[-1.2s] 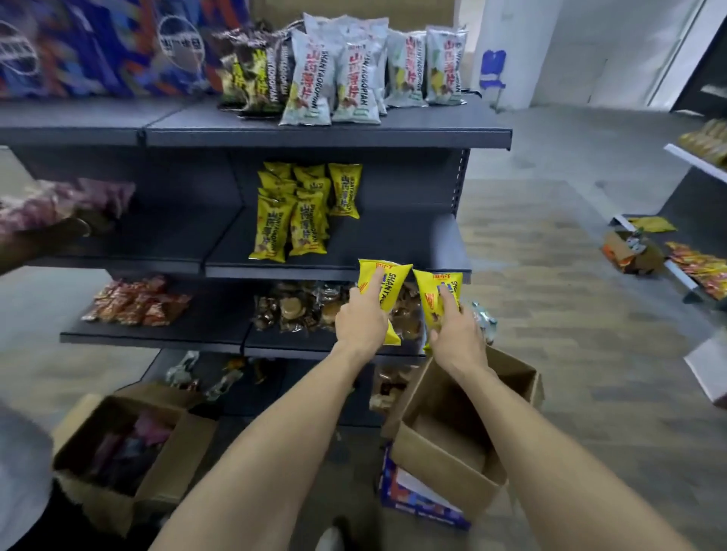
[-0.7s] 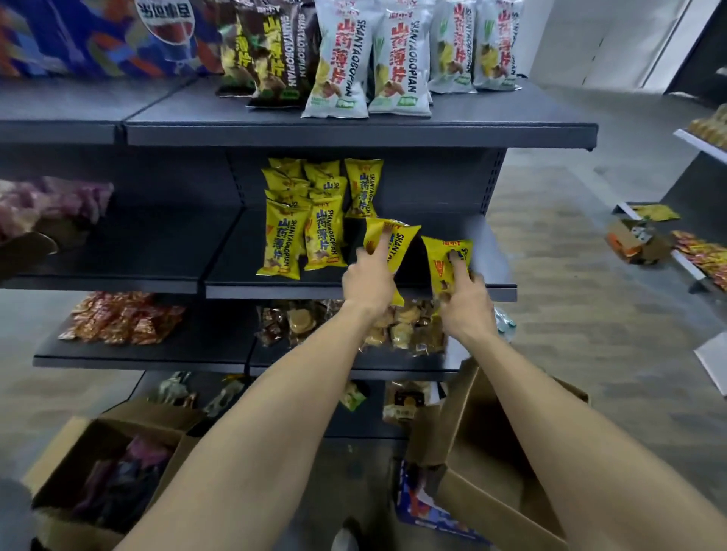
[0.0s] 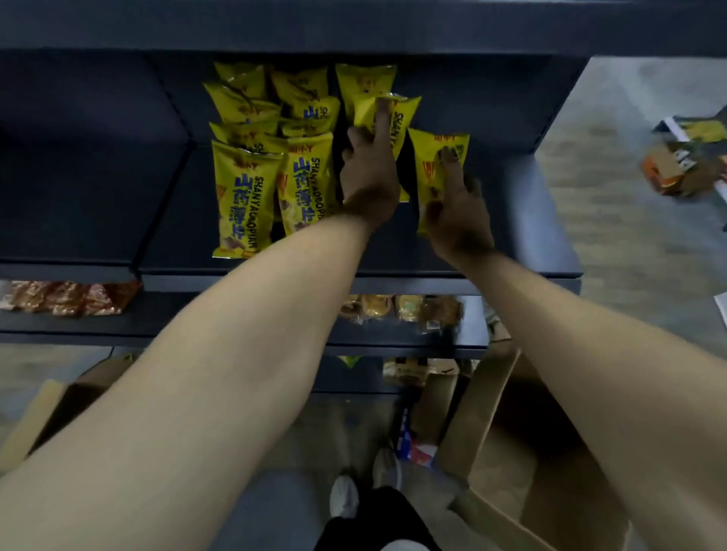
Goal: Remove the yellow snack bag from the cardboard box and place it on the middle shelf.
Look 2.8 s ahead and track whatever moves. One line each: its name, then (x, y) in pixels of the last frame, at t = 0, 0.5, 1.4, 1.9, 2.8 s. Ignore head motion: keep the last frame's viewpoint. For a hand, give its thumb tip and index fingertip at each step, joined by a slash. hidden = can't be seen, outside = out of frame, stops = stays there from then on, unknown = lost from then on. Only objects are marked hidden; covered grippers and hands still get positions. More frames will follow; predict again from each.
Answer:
yellow snack bag: (386, 145) (370, 126) (374, 123) stops
yellow snack bag: (437, 180) (415, 145) (380, 155) (363, 161) (363, 162)
left hand: (374, 166)/(375, 101) (373, 132)/(361, 91) unknown
right hand: (437, 198)/(449, 148) (412, 176)/(425, 119) unknown

